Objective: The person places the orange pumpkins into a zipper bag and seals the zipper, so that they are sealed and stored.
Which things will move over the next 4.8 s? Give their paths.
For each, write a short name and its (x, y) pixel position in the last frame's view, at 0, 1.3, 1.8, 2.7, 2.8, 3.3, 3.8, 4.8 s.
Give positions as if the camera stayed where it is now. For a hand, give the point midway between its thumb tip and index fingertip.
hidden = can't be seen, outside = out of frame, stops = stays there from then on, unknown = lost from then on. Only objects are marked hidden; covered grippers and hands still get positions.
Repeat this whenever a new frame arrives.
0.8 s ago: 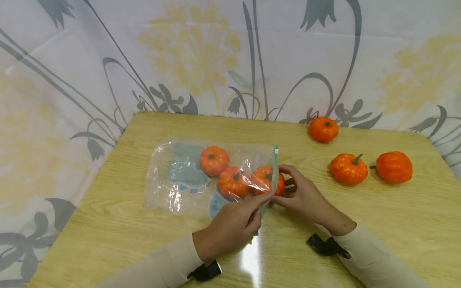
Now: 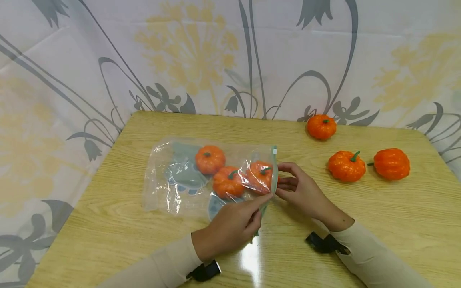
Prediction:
small orange pumpkin: (346, 166) (346, 166) (346, 166) (346, 166) (346, 166) (346, 166) (344, 164) (337, 164)
right hand: (276, 178) (274, 180) (281, 175) (301, 163) (304, 162) (324, 158) (335, 154) (329, 160)

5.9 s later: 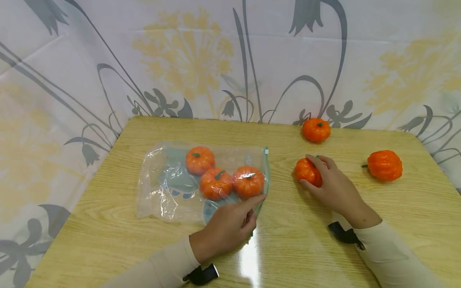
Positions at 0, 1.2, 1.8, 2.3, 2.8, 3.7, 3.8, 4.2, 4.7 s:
small orange pumpkin: (310, 172) (287, 187) (285, 188) (282, 190) (278, 192) (276, 195) (275, 196) (274, 196) (269, 192)
right hand: (305, 168) (282, 184) (279, 188) (278, 189) (275, 190) (273, 191) (273, 193) (272, 196) (270, 190)

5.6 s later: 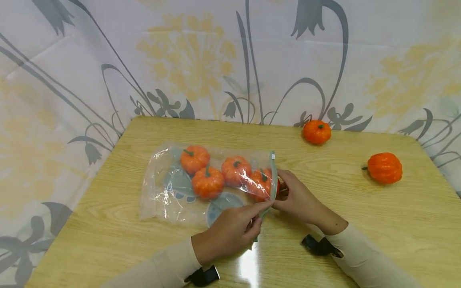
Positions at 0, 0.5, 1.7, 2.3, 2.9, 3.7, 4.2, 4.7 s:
small orange pumpkin: (263, 185) (258, 183) (255, 180) stops
right hand: (267, 184) (270, 182) (273, 181) (274, 180) (298, 158) (312, 135) (309, 132) (309, 133)

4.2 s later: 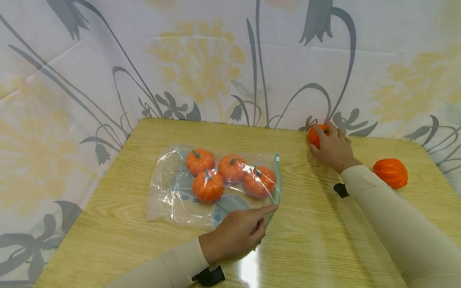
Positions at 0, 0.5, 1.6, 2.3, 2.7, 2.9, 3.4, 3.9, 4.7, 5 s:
small orange pumpkin: (321, 136) (321, 135) (321, 142) (316, 149) (309, 159) (307, 162) (300, 177) (298, 189) (288, 200) (285, 200)
right hand: (314, 136) (314, 136) (316, 141) (316, 146) (310, 156) (308, 161) (302, 178) (298, 189) (288, 200) (286, 199)

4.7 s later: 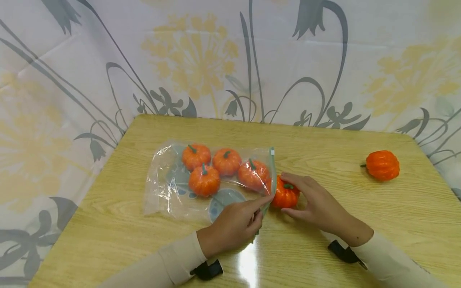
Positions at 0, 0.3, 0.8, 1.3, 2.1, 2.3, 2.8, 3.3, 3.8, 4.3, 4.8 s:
small orange pumpkin: (283, 193) (280, 192) (276, 192) (270, 191) (266, 193) (264, 194) (261, 194) (259, 193) stops
right hand: (284, 193) (281, 193) (277, 192) (271, 192) (268, 194) (268, 193) (266, 196) (266, 194) (268, 191) stops

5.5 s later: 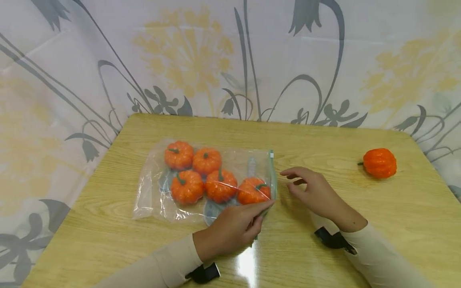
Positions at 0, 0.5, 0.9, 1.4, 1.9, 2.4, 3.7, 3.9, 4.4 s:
tall orange pumpkin: (380, 163) (380, 163) (380, 163) (380, 163) (379, 163) (377, 162) (317, 173) (308, 176) (294, 179)
right hand: (286, 178) (321, 163) (347, 160) (362, 159) (369, 159) (366, 160) (310, 171) (302, 174) (289, 176)

